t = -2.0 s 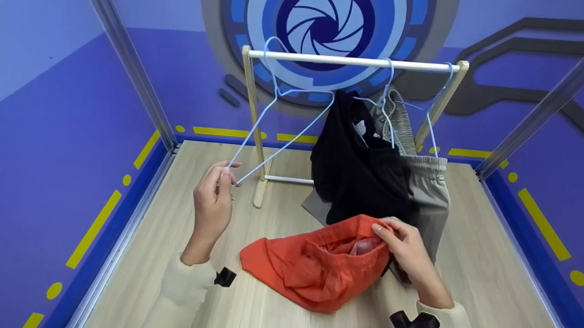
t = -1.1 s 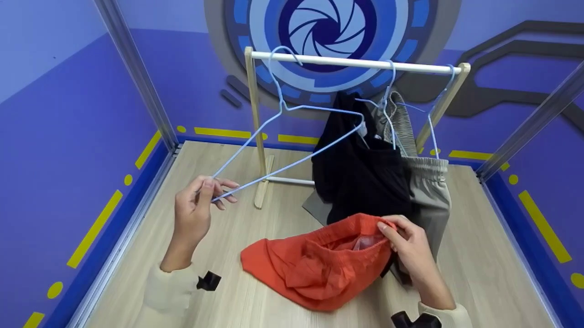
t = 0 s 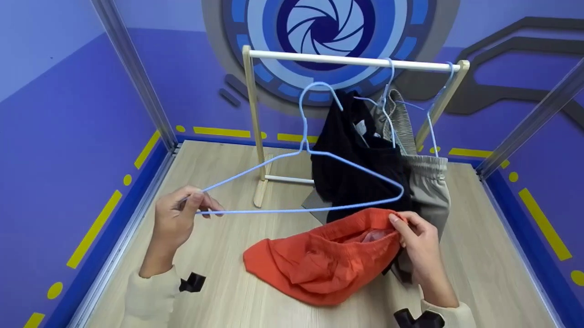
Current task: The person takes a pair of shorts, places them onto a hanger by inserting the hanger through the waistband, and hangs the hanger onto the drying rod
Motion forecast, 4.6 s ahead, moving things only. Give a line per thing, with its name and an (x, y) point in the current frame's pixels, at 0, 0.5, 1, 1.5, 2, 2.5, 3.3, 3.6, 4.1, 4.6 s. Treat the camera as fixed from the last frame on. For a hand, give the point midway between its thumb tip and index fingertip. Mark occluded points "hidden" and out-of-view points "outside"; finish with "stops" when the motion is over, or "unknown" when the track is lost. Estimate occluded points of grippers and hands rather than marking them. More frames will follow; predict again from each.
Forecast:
light blue wire hanger: (305, 152) (307, 166) (316, 183) (326, 187) (343, 202) (349, 207) (355, 215) (354, 214) (352, 217) (355, 219)
left hand: (211, 202) (207, 204) (215, 210) (227, 215) (244, 221) (253, 223) (264, 229) stops
right hand: (394, 222) (399, 220) (394, 220) (391, 221) (380, 221) (378, 221) (378, 221) (371, 223) (362, 231) (364, 231)

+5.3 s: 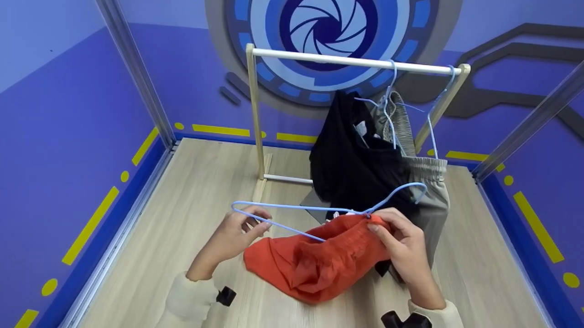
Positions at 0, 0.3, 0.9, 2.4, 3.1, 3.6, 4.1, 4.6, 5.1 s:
light blue wire hanger: (363, 213) (367, 214) (368, 216) (379, 219) (393, 211) (391, 212) (385, 217) (383, 224) (379, 229)
orange shorts: (319, 260) (321, 260) (323, 260) (331, 268) (337, 264) stops
left hand: (273, 226) (279, 230) (297, 241) (313, 265) (297, 247) (281, 234) (270, 234) (268, 230) (271, 229)
right hand: (373, 227) (376, 227) (378, 229) (383, 230) (400, 223) (400, 225) (397, 231) (396, 237) (394, 241)

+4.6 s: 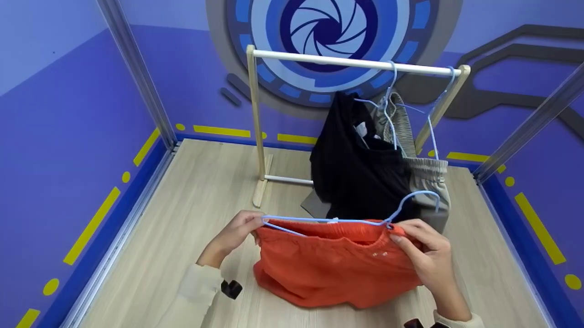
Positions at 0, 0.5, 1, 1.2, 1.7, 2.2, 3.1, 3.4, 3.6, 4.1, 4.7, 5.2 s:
light blue wire hanger: (383, 224) (379, 230) (372, 228) (368, 228) (358, 228) (352, 227) (347, 227) (347, 227) (349, 229) (340, 224) (329, 217) (320, 210)
orange shorts: (336, 264) (338, 264) (340, 262) (341, 262) (339, 265) (338, 266) (336, 264) (336, 264) (336, 264) (332, 265) (327, 264) (324, 261)
left hand: (268, 231) (272, 229) (275, 227) (275, 226) (274, 227) (285, 233) (296, 233) (303, 239) (304, 244) (296, 240) (287, 234) (278, 231)
right hand: (397, 238) (394, 241) (387, 239) (382, 238) (373, 239) (366, 239) (360, 239) (361, 238) (362, 240) (375, 240) (389, 241) (397, 239)

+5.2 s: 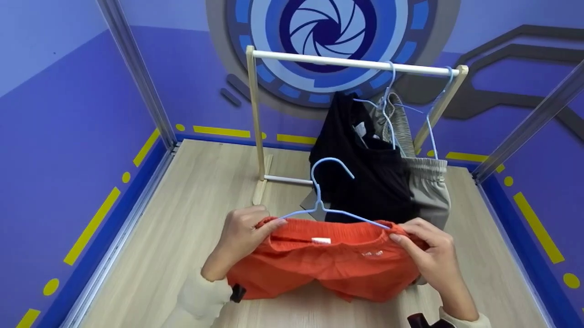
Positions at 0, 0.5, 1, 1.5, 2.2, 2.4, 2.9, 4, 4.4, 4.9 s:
light blue wire hanger: (319, 210) (329, 214) (333, 219) (346, 215) (355, 213) (354, 213) (349, 214) (309, 184) (280, 153) (255, 128)
orange shorts: (324, 260) (326, 260) (326, 261) (326, 261) (329, 260) (330, 260) (327, 261) (308, 246) (308, 227) (297, 195)
left hand: (278, 230) (286, 231) (286, 235) (288, 236) (282, 236) (283, 236) (280, 240) (245, 220) (227, 210) (214, 199)
right hand: (396, 238) (388, 231) (377, 229) (389, 227) (397, 226) (397, 227) (392, 227) (404, 222) (389, 231) (386, 226)

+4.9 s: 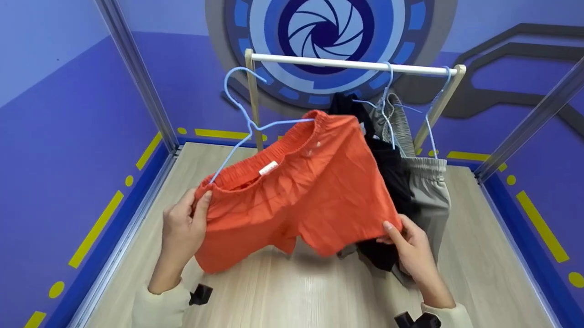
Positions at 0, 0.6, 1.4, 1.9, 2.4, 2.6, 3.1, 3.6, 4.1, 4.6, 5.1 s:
light blue wire hanger: (255, 130) (240, 108) (263, 105) (272, 87) (278, 90) (277, 92) (276, 101) stops
orange shorts: (297, 196) (266, 170) (276, 170) (281, 153) (282, 157) (282, 160) (279, 164) stops
black shorts on a hanger: (383, 169) (383, 169) (383, 169) (383, 169) (383, 169) (383, 169) (383, 169) (361, 179) (356, 178) (348, 178) hidden
left hand: (214, 201) (216, 191) (241, 175) (257, 149) (268, 145) (268, 148) (267, 157) (272, 163) stops
right hand: (386, 226) (454, 205) (436, 191) (430, 191) (429, 192) (429, 191) (446, 186) (404, 190) (388, 196) (371, 196) unknown

